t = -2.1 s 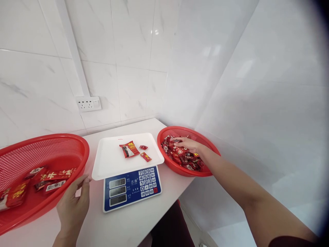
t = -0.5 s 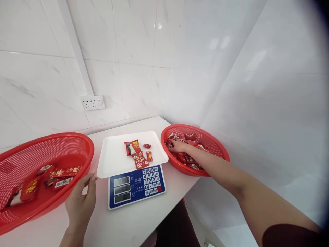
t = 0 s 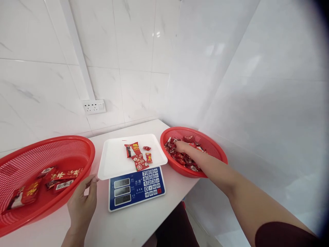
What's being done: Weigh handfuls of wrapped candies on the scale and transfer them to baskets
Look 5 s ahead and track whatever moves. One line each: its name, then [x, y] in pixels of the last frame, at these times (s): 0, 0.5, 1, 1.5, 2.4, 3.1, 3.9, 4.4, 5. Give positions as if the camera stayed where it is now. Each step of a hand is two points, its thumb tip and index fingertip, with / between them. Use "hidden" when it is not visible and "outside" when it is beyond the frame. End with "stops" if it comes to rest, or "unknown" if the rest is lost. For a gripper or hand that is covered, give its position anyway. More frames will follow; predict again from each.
dark red packet with white logo: hidden hidden [138, 147] [126, 163] stops
square red candy packet: hidden hidden hidden hidden hidden [179, 134] [145, 152] stops
right hand: [186, 156]/[181, 150] [173, 141]/[171, 140] [138, 150]/[136, 142] [144, 148]/[145, 145] unknown

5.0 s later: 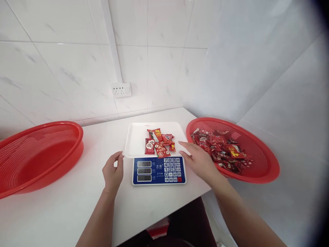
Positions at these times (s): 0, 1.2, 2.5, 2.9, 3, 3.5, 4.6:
right hand: [182, 149]/[179, 141] [165, 157]/[162, 159] [211, 157]/[205, 158] [211, 146]/[201, 140] [208, 154]/[200, 142] unknown

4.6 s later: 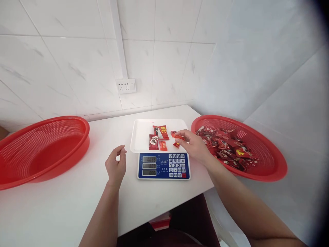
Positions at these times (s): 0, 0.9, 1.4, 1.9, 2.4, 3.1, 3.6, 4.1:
small orange-red candy: [179, 137] [169, 145] stops
right hand: [177, 138]/[175, 136] [178, 139]/[173, 133] [180, 143]/[176, 138] [179, 145]/[175, 140] [176, 144]/[171, 139] [193, 130]/[188, 129] [207, 147]/[197, 138] [215, 137]/[209, 133]

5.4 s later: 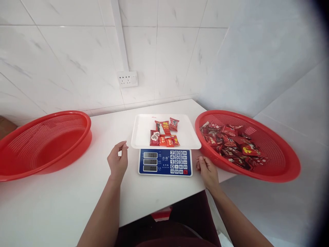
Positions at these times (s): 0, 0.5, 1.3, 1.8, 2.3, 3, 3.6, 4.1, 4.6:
large red and yellow snack packet: [162, 127] [162, 127] [162, 127] [162, 127] [162, 127] [169, 126] hidden hidden hidden
left hand: [124, 146]/[125, 142] [158, 134]/[153, 124] [183, 151]/[175, 142] [167, 134]/[161, 136] [86, 124]/[77, 128] [178, 130]/[174, 124] unknown
right hand: [200, 157]/[196, 161] [198, 158]/[193, 159] [199, 160]/[193, 161] [199, 160]/[193, 161] [197, 159]/[192, 161] [195, 161]/[191, 163] [195, 160]/[190, 162] [217, 167]/[208, 164] [235, 167]/[222, 147]

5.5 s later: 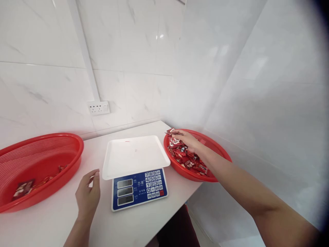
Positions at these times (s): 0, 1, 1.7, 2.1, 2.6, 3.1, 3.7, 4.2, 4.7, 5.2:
dark red packet with white logo: [174, 141] [130, 162] stops
large red and yellow snack packet: hidden hidden [203, 156] [201, 153] [140, 147] [130, 150] stops
bunch of red and white packets: [171, 132] [149, 136] hidden hidden hidden hidden hidden hidden hidden hidden
right hand: [172, 136]/[171, 134] [148, 132]/[147, 135] [197, 155]/[198, 146] [201, 154]/[197, 145] [173, 139]/[170, 137] [200, 152]/[193, 151] [185, 156]/[180, 150] [184, 148]/[182, 145] [148, 155]/[146, 150] [143, 152]/[139, 142]

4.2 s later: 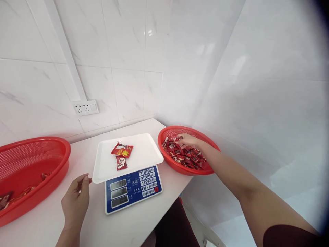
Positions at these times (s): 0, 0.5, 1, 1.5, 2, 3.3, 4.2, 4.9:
small red wrapped candies: hidden [138, 150] [133, 155] stops
dark red square candy packet: hidden [145, 146] [140, 147] [145, 159] stops
red packet with cream label: hidden hidden hidden hidden hidden [138, 156] [132, 166] [132, 166]
dark red packet with white logo: hidden hidden hidden hidden hidden [142, 145] [158, 156] [157, 162]
right hand: [176, 144]/[174, 142] [140, 154]/[139, 149] [135, 151]/[130, 142] [156, 141]/[154, 136] [179, 159]/[172, 153] [138, 151]/[139, 144] [160, 152]/[161, 153] [157, 159]/[158, 159]

